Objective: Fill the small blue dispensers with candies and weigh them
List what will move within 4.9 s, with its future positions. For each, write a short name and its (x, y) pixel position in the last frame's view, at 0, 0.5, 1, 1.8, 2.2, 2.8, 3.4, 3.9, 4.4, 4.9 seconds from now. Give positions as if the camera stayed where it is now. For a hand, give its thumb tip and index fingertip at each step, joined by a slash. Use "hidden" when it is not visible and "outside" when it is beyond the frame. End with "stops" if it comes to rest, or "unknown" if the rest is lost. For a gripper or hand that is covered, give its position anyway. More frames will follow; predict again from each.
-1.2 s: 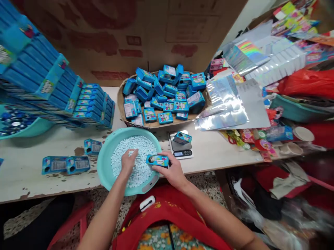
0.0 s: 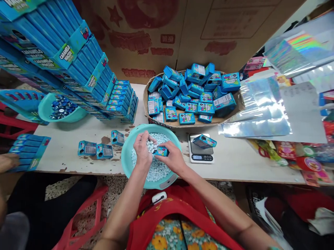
small blue candy dispenser: (160, 151) (162, 153) (162, 152) (168, 150) (159, 155) (159, 154) (162, 149) (199, 163) (236, 157) (234, 158)
left hand: (147, 132)/(148, 138) (148, 134)/(152, 140) (146, 135)/(154, 142) (150, 144)/(151, 149) (143, 139)/(144, 141) (147, 134)/(148, 140) (149, 130)/(151, 138) (154, 138)/(152, 144) (162, 150)/(161, 147) (167, 138)/(169, 140)
right hand: (156, 156)/(157, 147) (158, 157)/(159, 149) (159, 158)/(161, 150) (164, 155)/(166, 147) (155, 160)/(156, 151) (158, 157)/(158, 149) (160, 155)/(161, 146) (197, 166)/(201, 157) (234, 157)/(248, 155) (202, 144)/(205, 137)

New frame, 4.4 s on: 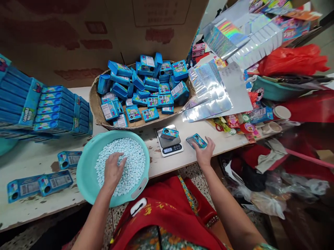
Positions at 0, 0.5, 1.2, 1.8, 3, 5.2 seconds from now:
small blue candy dispenser: (170, 133) (163, 137) (147, 146) (167, 138) (68, 161) (68, 161)
left hand: (126, 158)/(125, 155) (120, 147)/(127, 146) (119, 154)/(122, 152) (135, 147)/(132, 139) (128, 162)/(129, 159) unknown
right hand: (194, 142)/(204, 137) (159, 142)/(161, 134) (140, 154)/(144, 143) (167, 143)/(171, 135) (211, 166)/(213, 161) unknown

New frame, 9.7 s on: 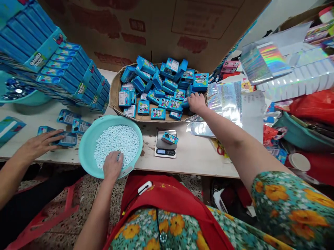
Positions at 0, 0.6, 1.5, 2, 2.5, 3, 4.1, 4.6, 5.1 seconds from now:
small blue candy dispenser: (170, 139) (170, 139) (151, 141) (120, 147) (164, 139) (167, 138) stops
small blue candy dispenser: (190, 103) (197, 148) (197, 152) stops
small blue candy dispenser: (125, 99) (125, 99) (125, 99) (125, 99) (125, 99) (125, 94) (136, 173) (136, 148) (120, 146)
left hand: (122, 154)/(121, 152) (122, 154)/(120, 151) (104, 137)/(106, 147) (83, 126)/(93, 138) (109, 126)/(107, 121) (131, 98)/(121, 89) (133, 131)/(133, 128) (116, 136)/(116, 140) (93, 128)/(97, 132)
right hand: (190, 104)/(189, 100) (198, 150)/(201, 146) (145, 148)/(148, 139) (109, 152)/(113, 144) (158, 141)/(164, 137) (174, 144)/(184, 135) (128, 182)/(132, 171) (124, 154)/(131, 146) (110, 151)/(112, 143)

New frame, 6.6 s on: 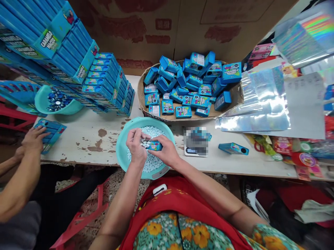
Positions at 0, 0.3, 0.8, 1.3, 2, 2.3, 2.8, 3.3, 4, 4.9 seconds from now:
small blue candy dispenser: (201, 135) (201, 135) (201, 135) (201, 135) (201, 135) (201, 135) (201, 135) (201, 135) (201, 135) (112, 120)
small blue candy dispenser: (153, 145) (153, 145) (162, 142) (164, 142) (155, 147) (154, 145) (155, 142) (154, 142) (176, 161) (203, 134)
left hand: (141, 129)/(142, 132) (142, 128)/(143, 131) (132, 131)/(136, 133) (153, 142)/(153, 143) (135, 129)/(137, 134) (135, 127)/(138, 133) (136, 125)/(140, 131) (132, 123)/(139, 132) (151, 143)/(151, 141) (117, 121)/(102, 119)
right hand: (149, 150)/(150, 141) (149, 150)/(150, 141) (157, 147)/(159, 137) (161, 146)/(163, 137) (150, 150)/(151, 142) (150, 149)/(152, 140) (150, 147)/(151, 138) (149, 148)/(150, 138) (175, 167)/(177, 155) (203, 134)/(207, 130)

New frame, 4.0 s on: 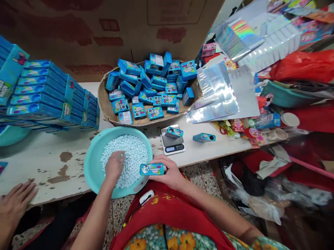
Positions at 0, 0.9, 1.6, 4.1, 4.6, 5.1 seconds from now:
small blue candy dispenser: (174, 133) (68, 144) (70, 152) stops
small blue candy dispenser: (204, 138) (204, 138) (204, 138) (204, 138) (205, 135) (142, 151)
small blue candy dispenser: (152, 169) (176, 133) (177, 133) (177, 133) hidden hidden
left hand: (126, 156)/(126, 154) (73, 144)/(52, 145) (127, 145)/(125, 143) (125, 153)/(119, 147) (142, 159)/(140, 159) (104, 153)/(110, 154)
right hand: (149, 179)/(149, 165) (175, 134)/(178, 128) (194, 149)/(193, 146) unknown

